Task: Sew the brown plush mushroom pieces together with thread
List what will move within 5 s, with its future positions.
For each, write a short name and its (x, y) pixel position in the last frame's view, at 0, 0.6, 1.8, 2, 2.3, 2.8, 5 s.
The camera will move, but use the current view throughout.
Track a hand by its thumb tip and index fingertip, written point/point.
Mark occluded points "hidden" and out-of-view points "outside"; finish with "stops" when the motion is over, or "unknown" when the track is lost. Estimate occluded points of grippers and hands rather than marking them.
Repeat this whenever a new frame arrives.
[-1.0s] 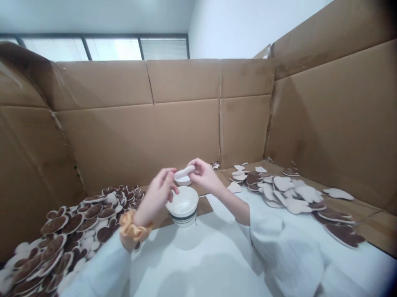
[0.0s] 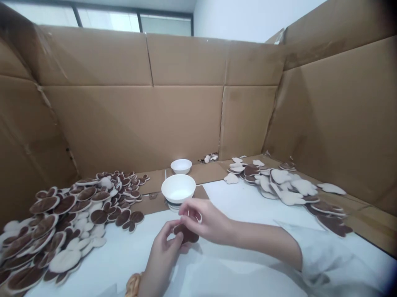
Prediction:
brown and white bunny-shaped plush piece: (187, 233) (181, 236) (177, 237) stops
left hand: (187, 229)/(186, 225) (177, 230)/(183, 225) (176, 231)/(180, 230) stops
right hand: (184, 217)/(183, 217) (189, 234)/(184, 238) (182, 236)/(180, 242) (181, 236)/(180, 241) (184, 236)/(182, 240) (184, 236)/(183, 241) (179, 241)/(177, 240)

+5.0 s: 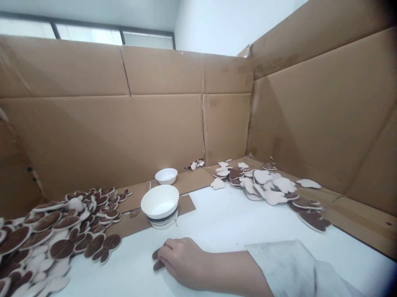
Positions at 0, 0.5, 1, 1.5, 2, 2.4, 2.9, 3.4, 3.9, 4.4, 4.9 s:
brown and white bunny-shaped plush piece: (161, 260) (161, 256) (162, 255) (159, 256) (159, 258) (163, 254) (164, 252) (165, 252) (166, 251) (168, 248) (170, 246)
right hand: (162, 262)/(160, 261) (162, 261)/(161, 260) (166, 250)/(162, 260) (167, 253)/(161, 259) (163, 251)/(161, 263) (166, 254)/(164, 261) (167, 251)/(164, 264) (168, 255)/(165, 260) (173, 251)/(169, 259) (177, 250)/(172, 258) (182, 245)/(180, 253)

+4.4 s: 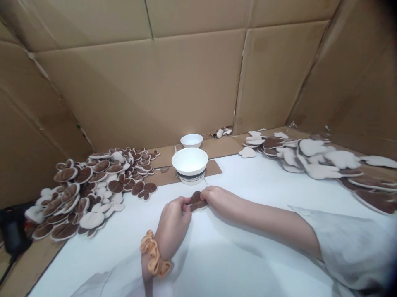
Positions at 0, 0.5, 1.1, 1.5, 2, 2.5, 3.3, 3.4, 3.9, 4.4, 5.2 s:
left hand: (186, 206)/(193, 202) (193, 203)/(193, 207) (195, 206)/(198, 201) (194, 205)/(198, 203) (194, 205)/(197, 198) (194, 205)/(196, 201) (193, 204)/(197, 200) (193, 203)/(197, 202) (194, 199)/(196, 203) stops
right hand: (205, 203)/(200, 208) (209, 200)/(207, 206) (201, 199)/(198, 208) (199, 200)/(197, 210) (208, 196)/(210, 204) (200, 200)/(199, 209) (209, 194)/(210, 203) (208, 194)/(209, 203) (209, 191)/(208, 199) (201, 203)/(199, 201) (201, 205)/(200, 203)

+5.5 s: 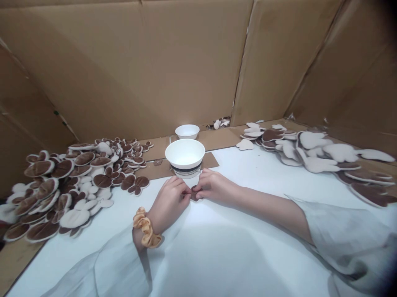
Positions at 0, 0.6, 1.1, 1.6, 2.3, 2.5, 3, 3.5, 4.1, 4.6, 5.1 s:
right hand: (196, 197)/(195, 198) (197, 193)/(194, 200) (197, 193)/(195, 203) (206, 188)/(204, 196) (199, 197)/(204, 199) (199, 193)/(204, 195) (200, 190)/(199, 189) (197, 190)/(200, 192) (201, 187)/(195, 188) (195, 195)/(194, 194) (196, 192)/(201, 194)

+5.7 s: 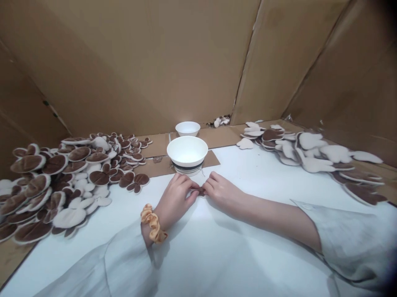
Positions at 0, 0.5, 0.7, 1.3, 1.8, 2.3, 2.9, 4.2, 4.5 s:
brown and white bunny-shaped plush piece: (202, 191) (211, 192) (214, 191) (213, 191) (213, 193) (215, 187) (215, 186) stops
thin sewing needle with thread: hidden (203, 172) (203, 172) (203, 172) (203, 172) (203, 172) (203, 172) (192, 170) (190, 179)
left hand: (196, 190)/(199, 190) (200, 187)/(199, 184) (209, 189)/(211, 187) (210, 189)/(210, 191) (210, 190)/(211, 192) (198, 181)/(204, 170) (198, 175)/(197, 178) (192, 174)/(191, 181) (185, 187)/(184, 194)
right hand: (204, 189)/(208, 193) (215, 189)/(216, 196) (215, 189)/(216, 196) (214, 191)/(215, 196) (216, 192)/(212, 194) (216, 189)/(215, 190) (220, 185)/(218, 191) (215, 187)/(217, 187) (218, 186)/(222, 191)

